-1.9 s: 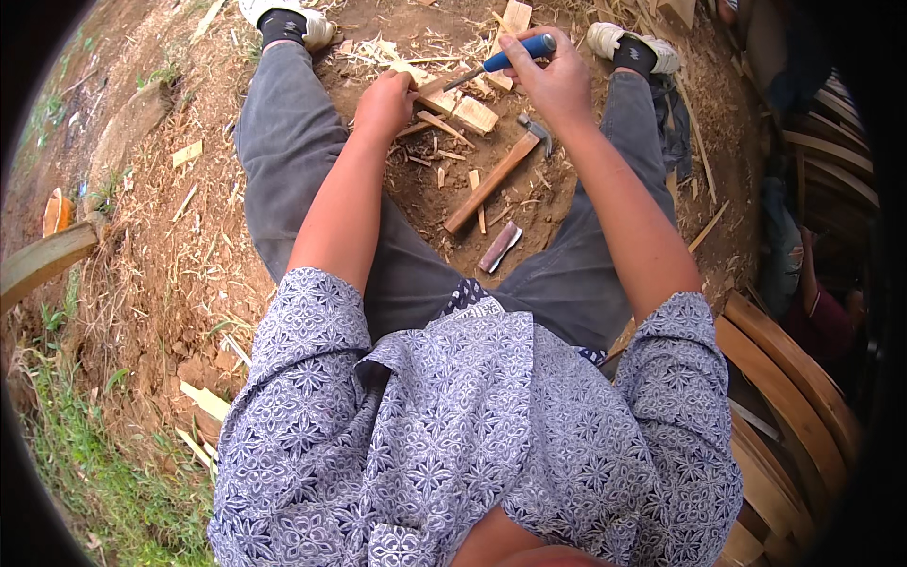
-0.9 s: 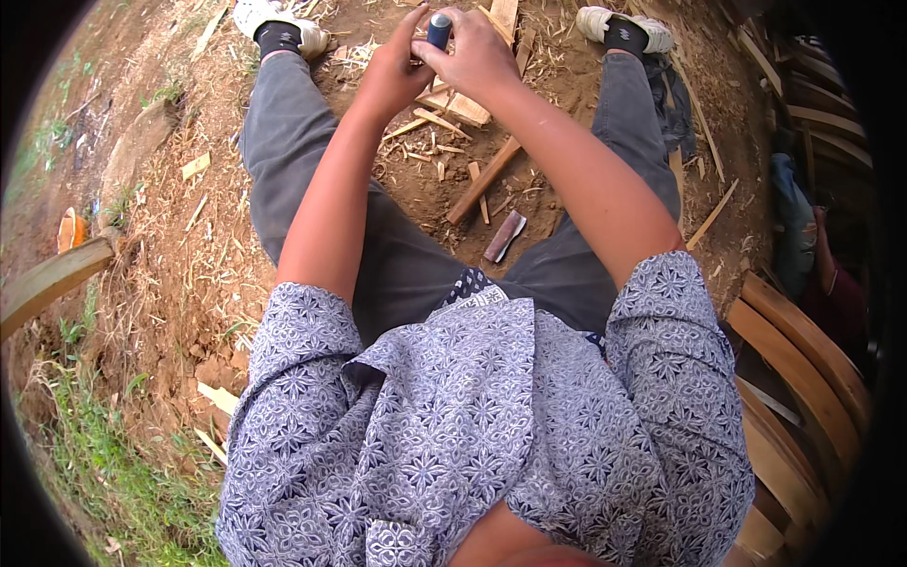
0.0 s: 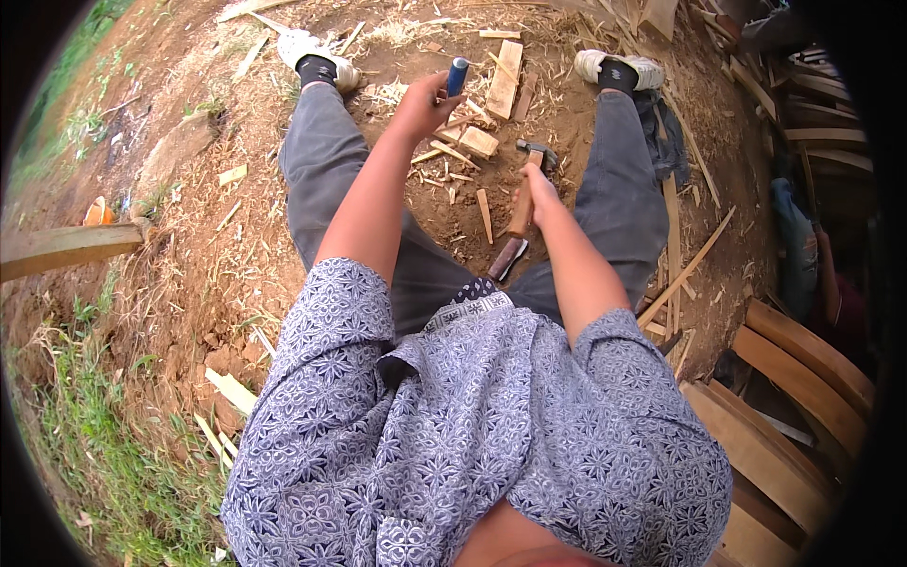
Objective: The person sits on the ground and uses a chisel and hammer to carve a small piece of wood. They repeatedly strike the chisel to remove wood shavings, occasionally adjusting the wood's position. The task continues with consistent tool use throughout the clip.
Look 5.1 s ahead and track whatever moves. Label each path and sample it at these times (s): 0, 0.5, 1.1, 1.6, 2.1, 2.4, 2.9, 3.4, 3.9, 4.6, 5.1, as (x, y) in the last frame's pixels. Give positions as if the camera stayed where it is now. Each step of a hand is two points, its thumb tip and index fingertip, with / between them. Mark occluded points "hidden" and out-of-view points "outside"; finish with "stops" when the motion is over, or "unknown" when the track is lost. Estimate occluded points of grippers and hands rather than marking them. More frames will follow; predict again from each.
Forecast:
claw hammer with wooden handle: (524, 201) (576, 74) (515, 111) (522, 54) (586, 52) (546, 104) (527, 150) (528, 93) (549, 69) (533, 83) (524, 92)
right hand: (523, 167)/(523, 180) (555, 81)/(558, 51) (510, 90)/(517, 71) (508, 66)/(512, 36) (550, 62)/(552, 28) (533, 103)/(535, 74) (517, 151)/(518, 128) (523, 95)/(526, 65) (517, 96)/(519, 64) (515, 98)/(520, 70) (504, 102)/(509, 75)

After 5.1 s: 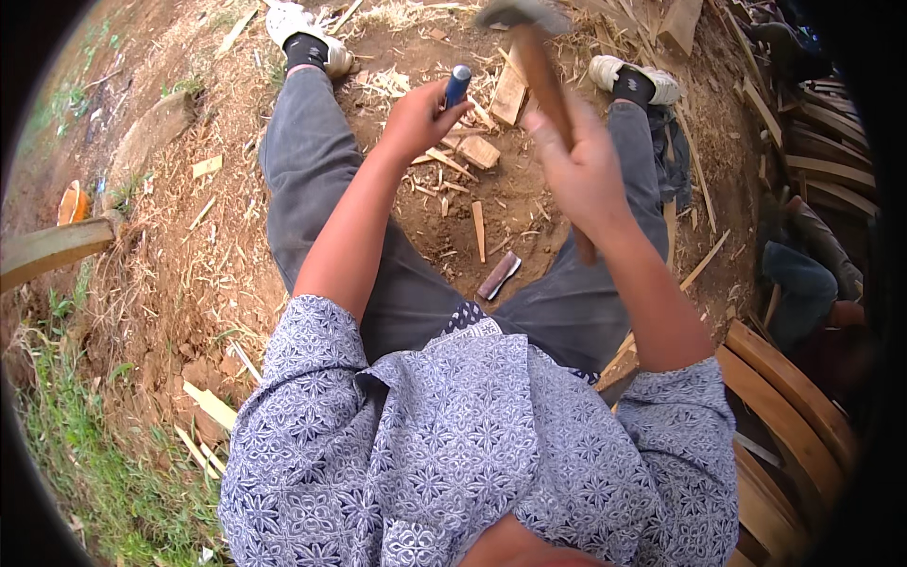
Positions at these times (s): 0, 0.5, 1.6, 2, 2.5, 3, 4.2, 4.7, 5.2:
blue-handled chisel: (455, 94) (397, 79) (436, 149) (481, 211) (521, 222) (503, 243) (476, 247) stops
claw hammer with wooden handle: (554, 113) (543, 171) (520, 190) stops
small thin brown wood stick: (466, 132) (449, 121) (592, 226) (603, 255) (592, 222) (509, 132) (463, 184) stops
left hand: (474, 104)/(459, 97) (419, 73)/(413, 74) (386, 106)/(408, 113) (420, 161)/(449, 170) (493, 187)/(503, 189) (513, 277)/(526, 254) unknown
right hand: (531, 124)/(539, 90) (532, 159)/(533, 156) (575, 248)/(536, 270) (588, 315)/(566, 311) (580, 277)/(558, 272) (529, 234)/(490, 233) (474, 256)/(465, 257) stops

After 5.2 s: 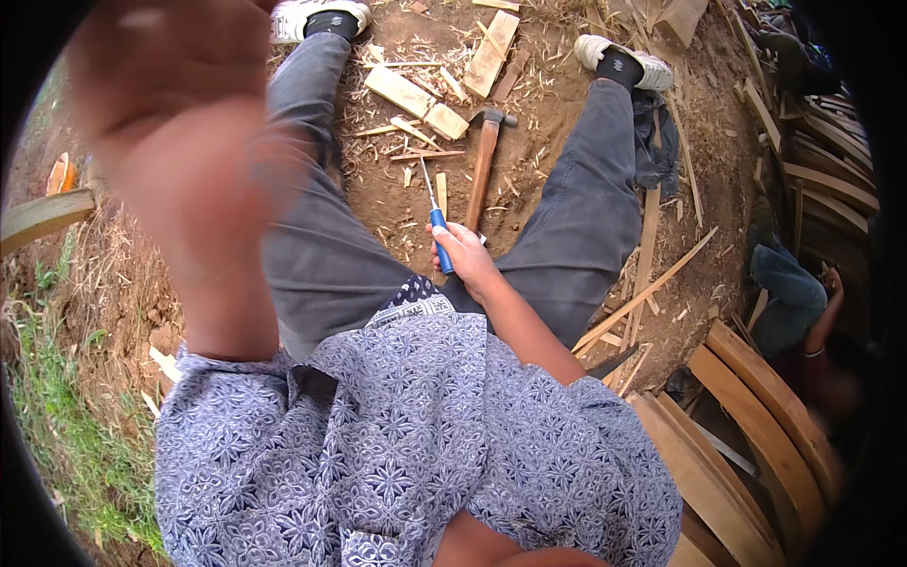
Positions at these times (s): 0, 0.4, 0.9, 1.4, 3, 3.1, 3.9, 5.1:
blue-handled chisel: (437, 218) (428, 178) (404, 132) (391, 147) (454, 74) (453, 73) (455, 73) (444, 72)
claw hammer with wooden handle: (483, 163) (483, 163) (483, 163) (484, 171) (581, 150) (590, 143) (618, 103) (563, 107)
small thin brown wood stick: (427, 155) (437, 98) (439, 95) (422, 108) (432, 120) stops
right hand: (435, 229)/(427, 229) (427, 198)/(418, 190) (461, 174)/(461, 173) (472, 185)/(491, 175) (577, 136)/(567, 130) (587, 133)/(576, 123) (575, 94)/(581, 67) (547, 98)/(551, 81)

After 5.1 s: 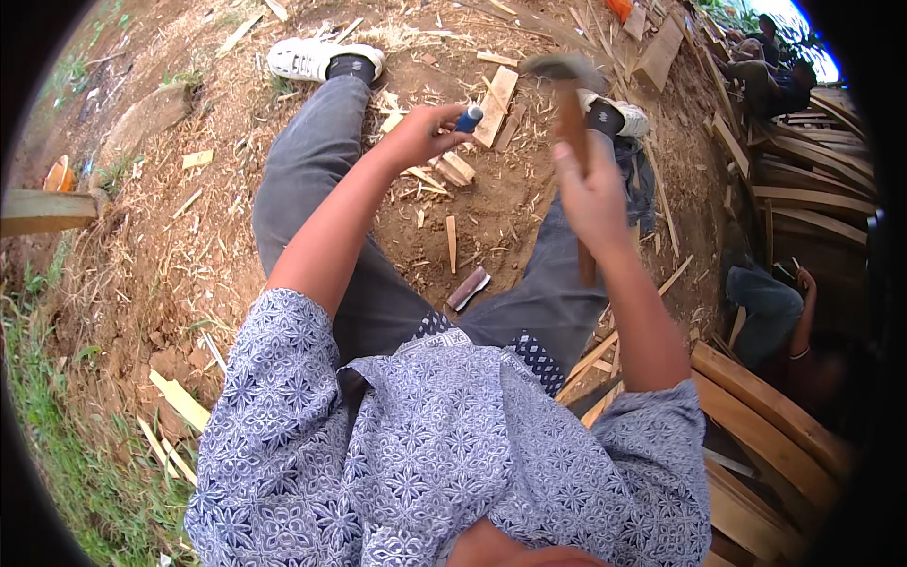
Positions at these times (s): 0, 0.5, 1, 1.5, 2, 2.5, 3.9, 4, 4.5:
blue-handled chisel: (465, 123) (425, 113) (399, 122) (472, 153) (504, 212) (517, 192) (453, 104) stops
claw hammer with wooden handle: (577, 159) (549, 181) (492, 235) (479, 231) stops
small thin brown wood stick: (449, 167) (449, 167) (449, 167) (449, 167) (439, 131) (435, 138) stops
left hand: (471, 144)/(474, 122) (432, 112)/(428, 104) (421, 94)/(410, 102) (500, 158)/(496, 154) (427, 153)/(422, 130) (421, 155)/(417, 147) (454, 114)/(456, 93) (453, 115)/(456, 94) (461, 118)/(464, 97)
right hand: (562, 151)/(563, 137) (537, 160)/(533, 159) (483, 228)/(501, 215) (489, 192)/(470, 191) (497, 197)/(481, 202) (499, 172)/(498, 178) (434, 120)/(438, 114) (435, 121)/(438, 116) (432, 117)/(432, 108)

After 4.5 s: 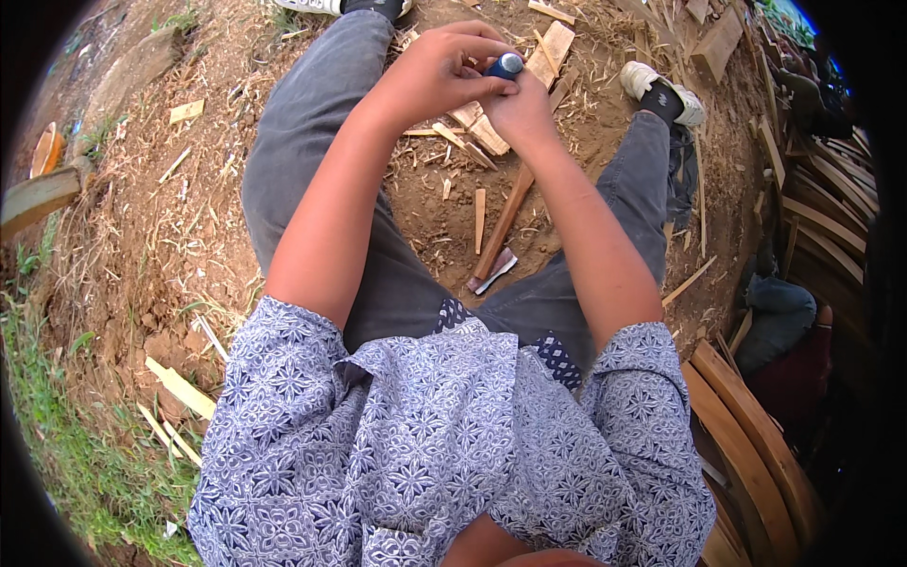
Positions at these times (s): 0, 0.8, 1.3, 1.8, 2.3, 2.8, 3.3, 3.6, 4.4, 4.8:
blue-handled chisel: (502, 68) (497, 64) (491, 71) (502, 72) (507, 71) (510, 81) (473, 50) (454, 79) (452, 139) (468, 190)
claw hammer with wooden handle: (509, 210) (509, 210) (509, 204) (671, 198) (680, 222) (576, 192) (562, 254) (519, 261) (524, 241) (526, 244)
small thin brown wood stick: (471, 109) (475, 118) (475, 118) (475, 118) (475, 118) (475, 118) (475, 118) (475, 118) (548, 210) (606, 284)
left hand: (513, 87)/(518, 60) (500, 80)/(508, 58) (496, 89)/(503, 66) (509, 88)/(514, 65) (515, 90)/(519, 64) (514, 93)/(518, 70) (488, 63)/(485, 43) (472, 89)/(471, 68) (428, 130)/(421, 115) (490, 197)/(484, 184)
right hand: (471, 76)/(471, 63) (515, 122)/(529, 117) (501, 189)/(526, 191) (686, 150)/(644, 144) (706, 194)/(633, 154) (582, 145)/(550, 158) (551, 209)/(543, 218) (502, 228)/(512, 222) (504, 215)/(518, 196) (507, 217)/(518, 198)

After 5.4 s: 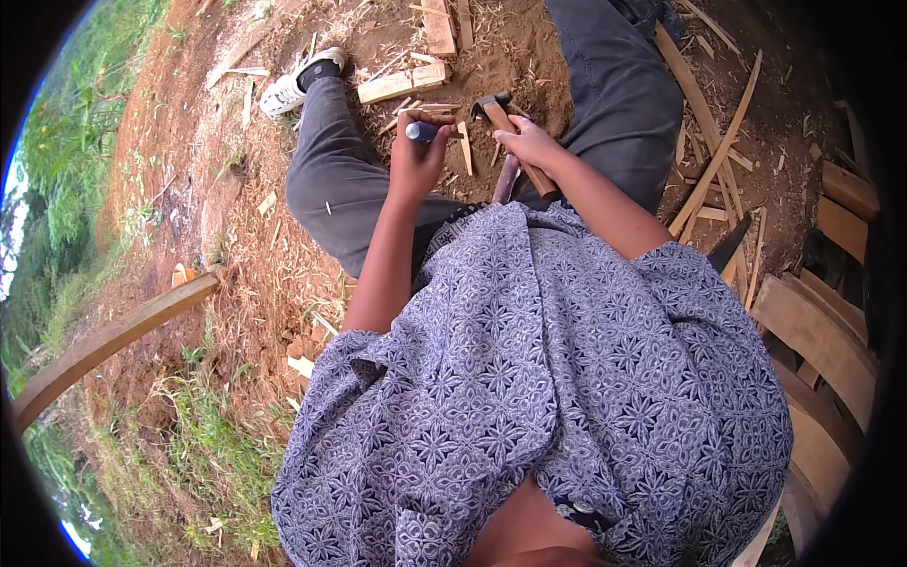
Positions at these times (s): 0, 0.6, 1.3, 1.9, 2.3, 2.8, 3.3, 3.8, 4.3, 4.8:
blue-handled chisel: (424, 132) (433, 123) (432, 120) (432, 119) (431, 118) (460, 107) (460, 100) (458, 99) (469, 99) (469, 104)
claw hammer with wooden handle: (514, 142) (515, 142) (514, 140) (514, 141) (513, 142) (545, 121) (555, 124) (560, 61) (560, 65) (537, 101)
left hand: (446, 129)/(431, 122) (458, 124)/(443, 117) (459, 121)/(441, 114) (457, 121)/(440, 114) (458, 123)/(444, 118) (478, 116)/(465, 106) (479, 109)/(467, 99) (476, 107)/(462, 97) (486, 110)/(474, 96) (485, 114)/(473, 102)
right hand: (493, 133)/(510, 116) (494, 133)/(510, 115) (494, 134)/(510, 118) (493, 133)/(507, 120) (489, 136)/(506, 120) (536, 119)/(525, 108) (541, 128)/(540, 119) (553, 60)/(529, 45) (529, 83)/(509, 70) (524, 106)/(527, 113)

